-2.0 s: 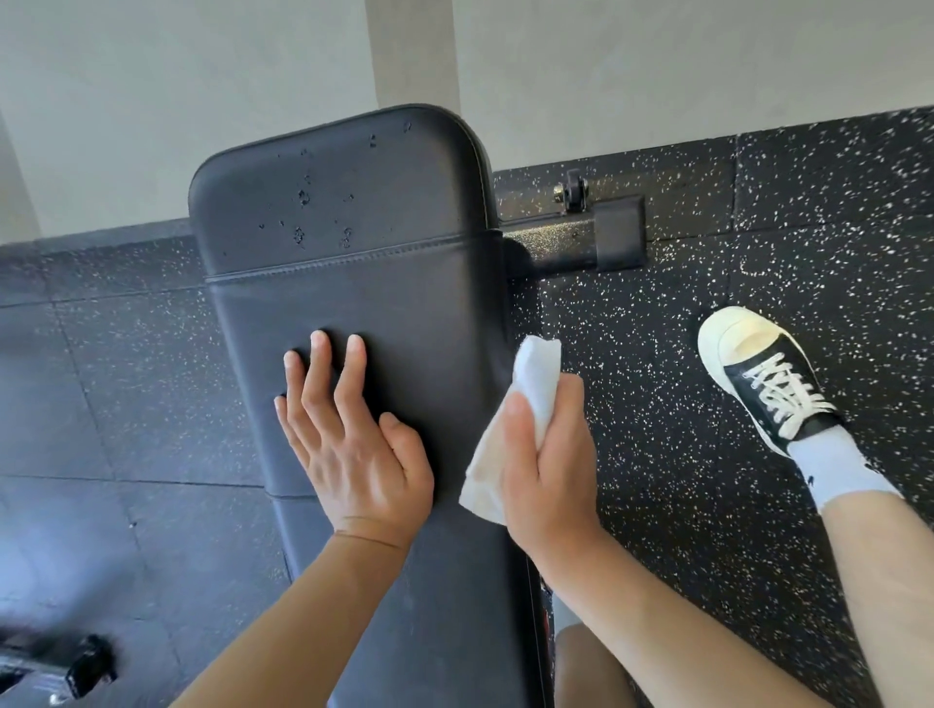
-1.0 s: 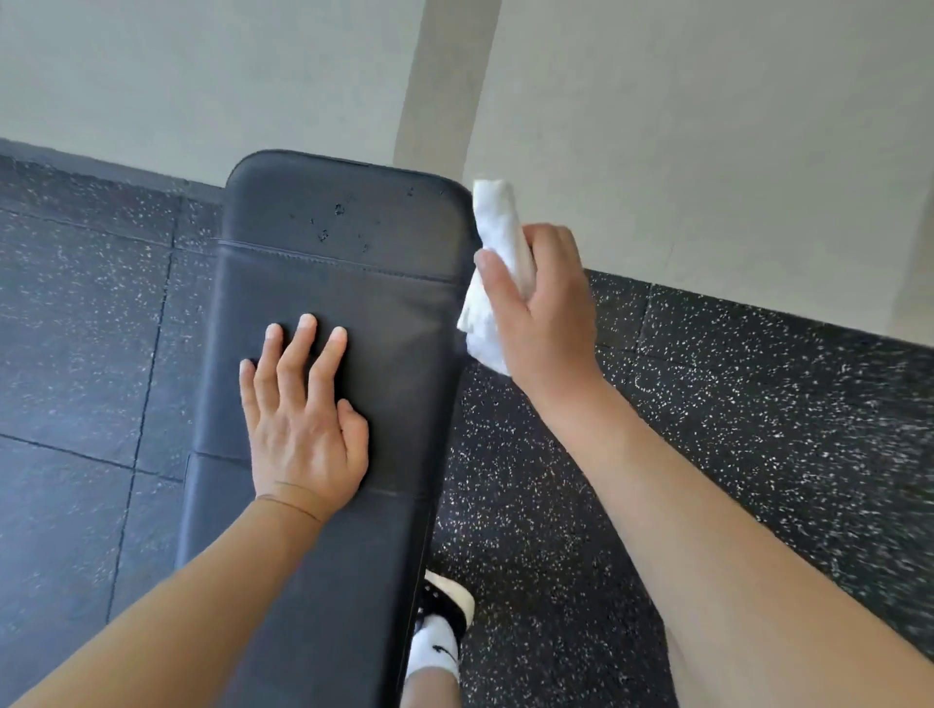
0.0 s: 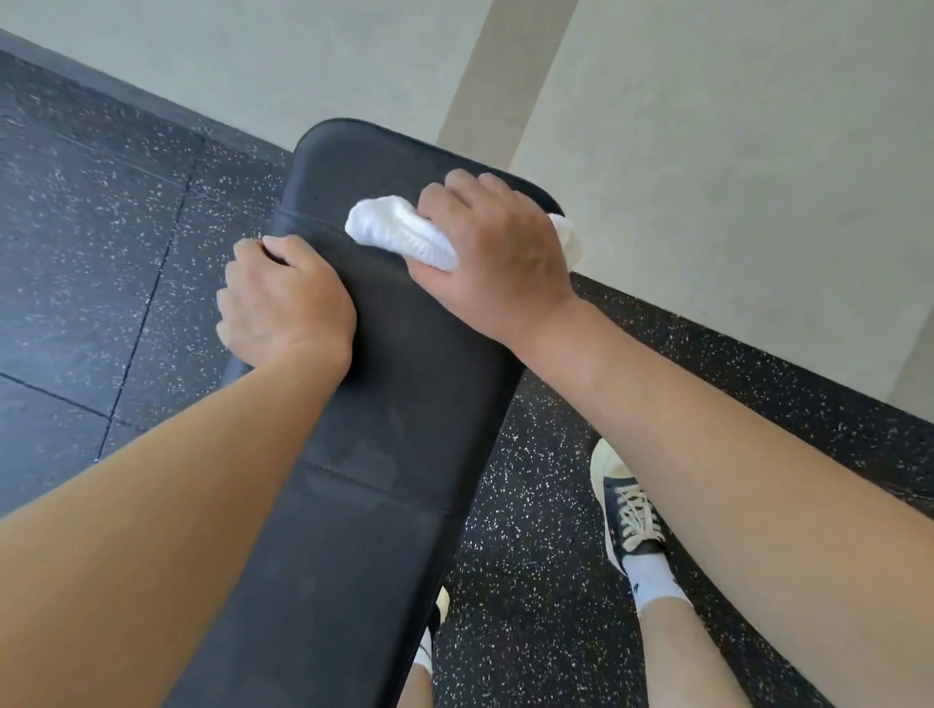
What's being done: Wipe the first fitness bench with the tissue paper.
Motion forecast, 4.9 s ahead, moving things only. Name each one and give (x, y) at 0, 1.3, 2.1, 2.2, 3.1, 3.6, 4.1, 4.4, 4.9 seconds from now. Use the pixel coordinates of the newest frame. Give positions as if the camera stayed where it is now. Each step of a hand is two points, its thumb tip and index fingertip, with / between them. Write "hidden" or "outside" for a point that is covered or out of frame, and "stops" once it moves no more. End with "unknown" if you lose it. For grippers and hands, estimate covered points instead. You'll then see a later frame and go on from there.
white tissue paper: (430, 238) (296, 137) (302, 128) (301, 129) (375, 134) (422, 214) (283, 171) (271, 126) (270, 159)
left hand: (263, 242)/(273, 264) (262, 251)/(276, 268) (264, 247)/(275, 264) (263, 247)/(273, 265) (261, 250)/(273, 271) (269, 245)/(280, 270) (281, 252)/(289, 268) stops
right hand: (427, 246)/(444, 224) (234, 134)/(232, 108) (241, 123)/(241, 108) (238, 132)/(232, 123) (329, 112)/(355, 101) (390, 219)/(410, 196) (242, 192)/(270, 173) (223, 153)/(289, 148) (233, 194)/(292, 168)

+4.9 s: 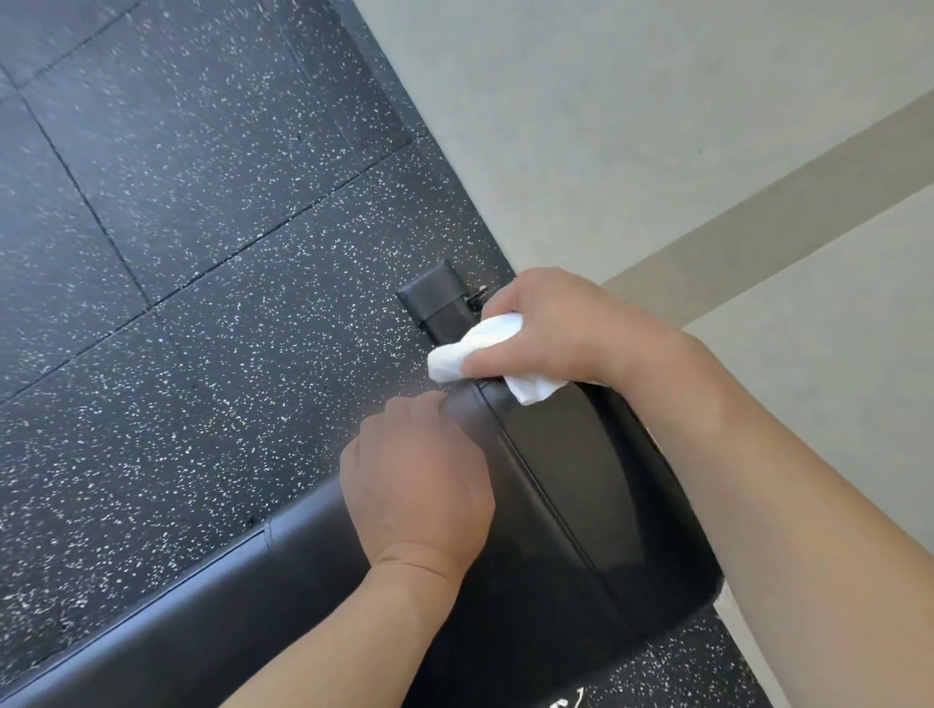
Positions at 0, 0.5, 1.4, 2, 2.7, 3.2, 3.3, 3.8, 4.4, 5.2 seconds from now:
white tissue paper: (505, 350) (553, 333) (736, 548) (711, 509) (739, 602) (745, 575) (703, 607) (635, 474) (534, 521) (431, 510)
left hand: (449, 431)/(437, 411) (447, 426)/(436, 411) (445, 430)/(430, 407) (446, 428)/(434, 411) (433, 422)/(419, 420) (438, 422)/(427, 429) (439, 423)/(428, 427) (442, 422)/(426, 413) (297, 534)/(302, 508) (294, 530)/(301, 499)
right hand: (453, 368)/(513, 359) (487, 326)/(535, 346) (721, 507)/(723, 538) (705, 487)/(713, 505) (749, 602)/(718, 605) (758, 572)/(726, 590) (710, 614)/(703, 611) (630, 454)/(645, 459) (518, 515)/(535, 501) (406, 507)/(437, 478)

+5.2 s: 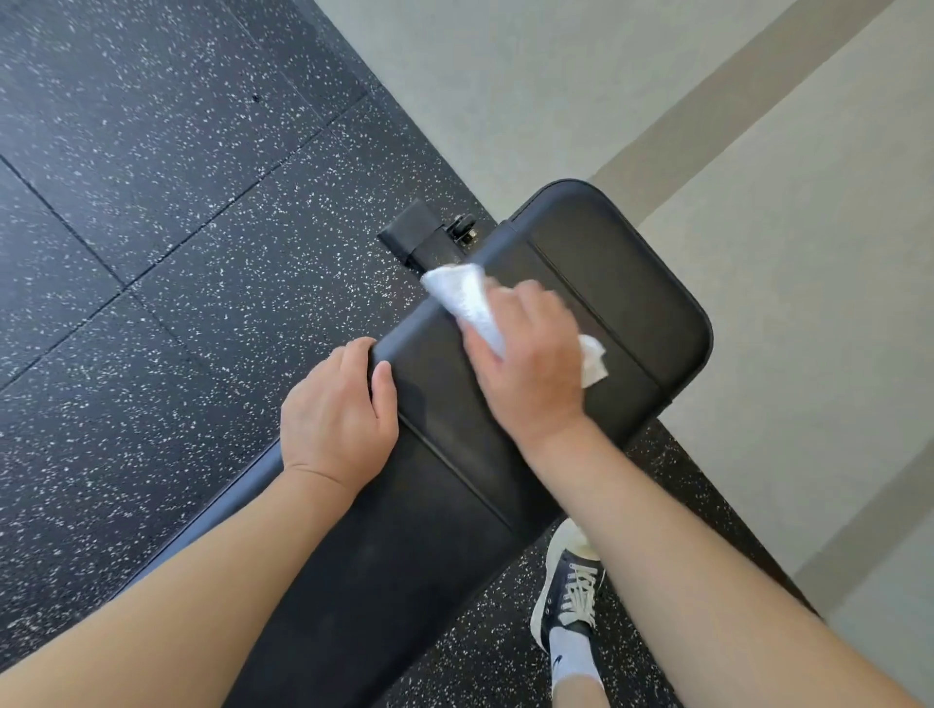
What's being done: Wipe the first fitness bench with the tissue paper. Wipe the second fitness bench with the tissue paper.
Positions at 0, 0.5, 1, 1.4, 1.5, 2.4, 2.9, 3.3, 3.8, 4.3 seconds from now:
white tissue paper: (493, 317) (610, 373) (554, 486) (783, 488) (876, 501) hidden hidden hidden hidden hidden
left hand: (378, 365)/(369, 357) (378, 364)/(368, 355) (376, 394)/(358, 374) (309, 565)/(299, 496) (306, 605)/(297, 515) unknown
right hand: (473, 317)/(492, 291) (605, 368)/(625, 381) (534, 489)/(554, 492) (750, 478)/(799, 506) (841, 490)/(906, 525) unknown

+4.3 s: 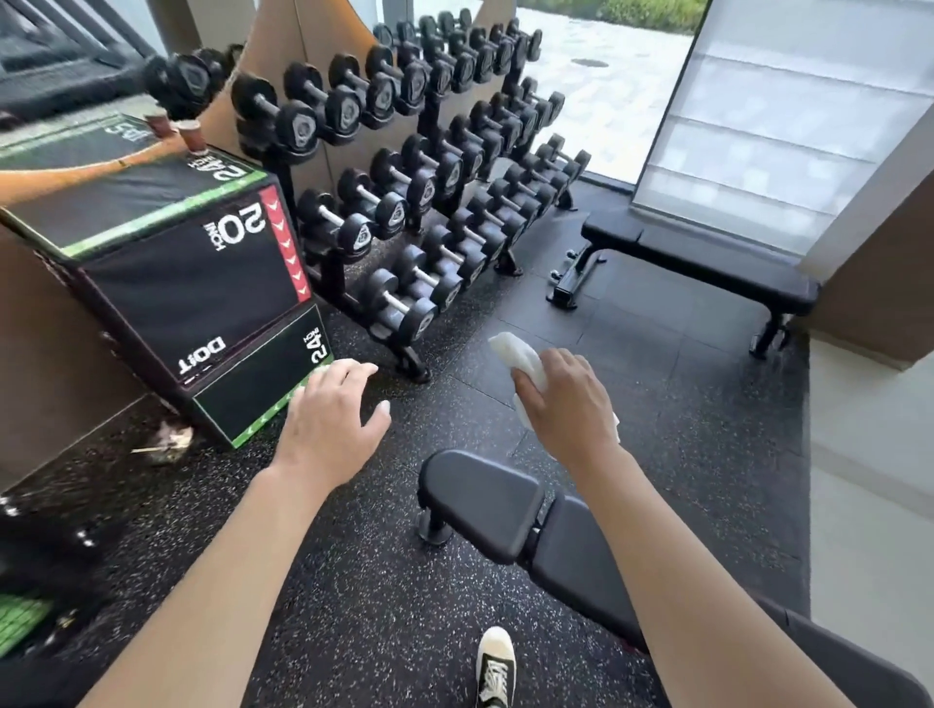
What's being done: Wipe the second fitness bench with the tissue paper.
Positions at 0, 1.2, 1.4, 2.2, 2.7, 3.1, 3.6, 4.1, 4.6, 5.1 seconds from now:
white tissue paper: (531, 372) (479, 234) (444, 211) (419, 179) (484, 164) (549, 164) (591, 154) (581, 109) (612, 110) (675, 108)
left hand: (382, 405)/(369, 372) (385, 234)/(383, 214) (349, 207)/(350, 190) (329, 173)/(331, 159) (412, 143)/(414, 132) (483, 137)/(489, 127) (534, 136)/(542, 125) (535, 103)/(541, 91) (564, 103)/(567, 92) (629, 88)/(624, 86)
right hand: (520, 369)/(539, 376) (473, 227)/(485, 241) (437, 204)/(448, 217) (413, 172)/(423, 184) (482, 158)/(488, 169) (547, 158)/(551, 173) (590, 150)/(592, 160) (579, 107)/(583, 113) (610, 108)/(614, 114) (674, 105)/(678, 113)

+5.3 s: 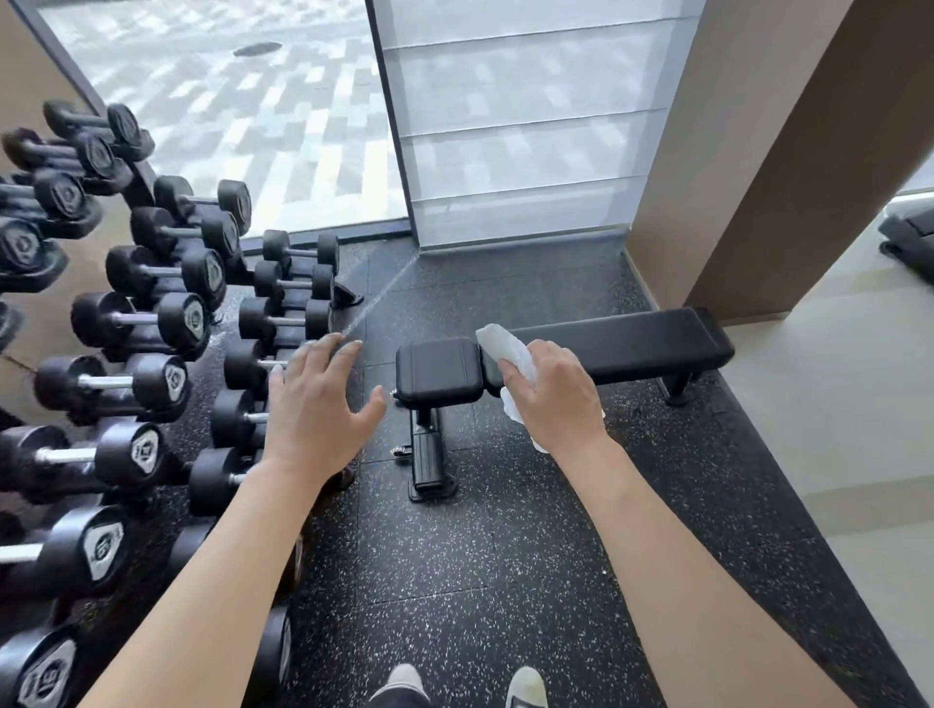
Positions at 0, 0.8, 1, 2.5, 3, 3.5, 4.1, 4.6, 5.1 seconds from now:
white tissue paper: (517, 366) (416, 236) (402, 223) (413, 329) (398, 342) (407, 380) (407, 391) (407, 346) (439, 345)
left hand: (380, 388)/(354, 348) (318, 240)/(306, 214) (313, 232)/(302, 209) (385, 341)/(378, 332) (409, 384)/(395, 372) (408, 392)/(398, 386) (403, 396)/(383, 381) (399, 386)/(394, 369) (405, 362)/(403, 350)
right hand: (511, 360)/(533, 379) (409, 227)/(425, 243) (396, 216)/(410, 228) (407, 326)/(414, 331) (391, 342)/(396, 338) (401, 382)/(408, 382) (402, 392)/(407, 392) (401, 344)/(407, 343) (433, 341)/(439, 343)

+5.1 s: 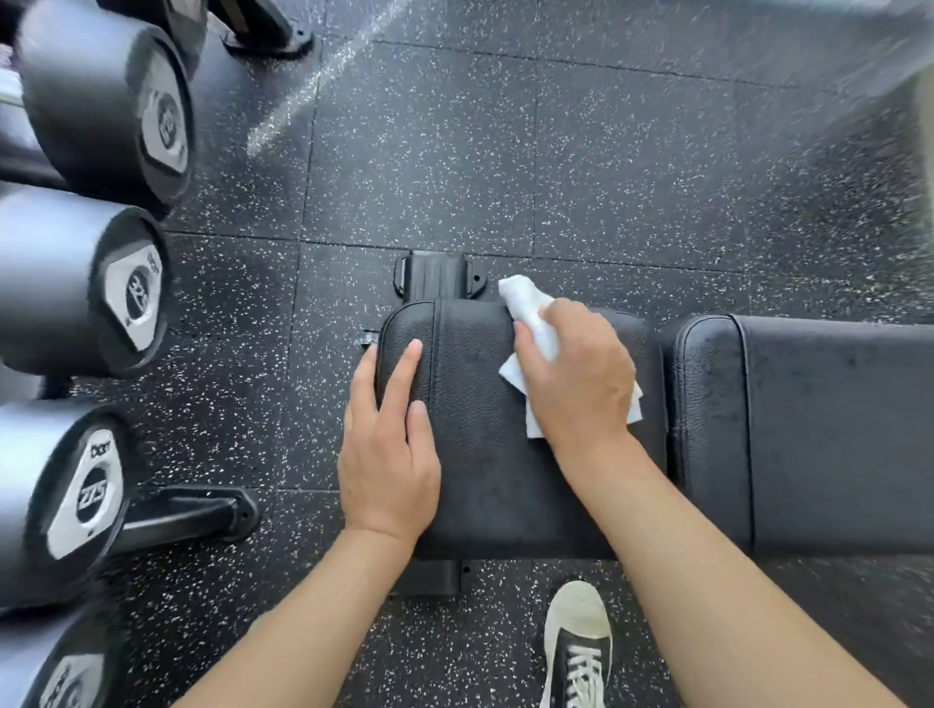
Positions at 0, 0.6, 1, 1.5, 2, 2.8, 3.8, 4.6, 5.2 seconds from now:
white tissue paper: (547, 346) (561, 320) (510, 346) (461, 318) (536, 492) (559, 464) (594, 376) (620, 333) (597, 294)
left hand: (415, 402)/(412, 343) (415, 402)/(409, 345) (415, 403)/(405, 346) (415, 403)/(405, 346) (417, 405)/(409, 345) (399, 464)/(403, 396) (497, 356)/(487, 302) stops
right hand: (527, 326)/(550, 338) (538, 293)/(560, 304) (491, 323)/(512, 328) (438, 292)/(460, 296) (514, 468)/(532, 463) (548, 438)/(565, 443) (579, 351)/(598, 348) (613, 302)/(624, 308) (586, 255)/(605, 260)

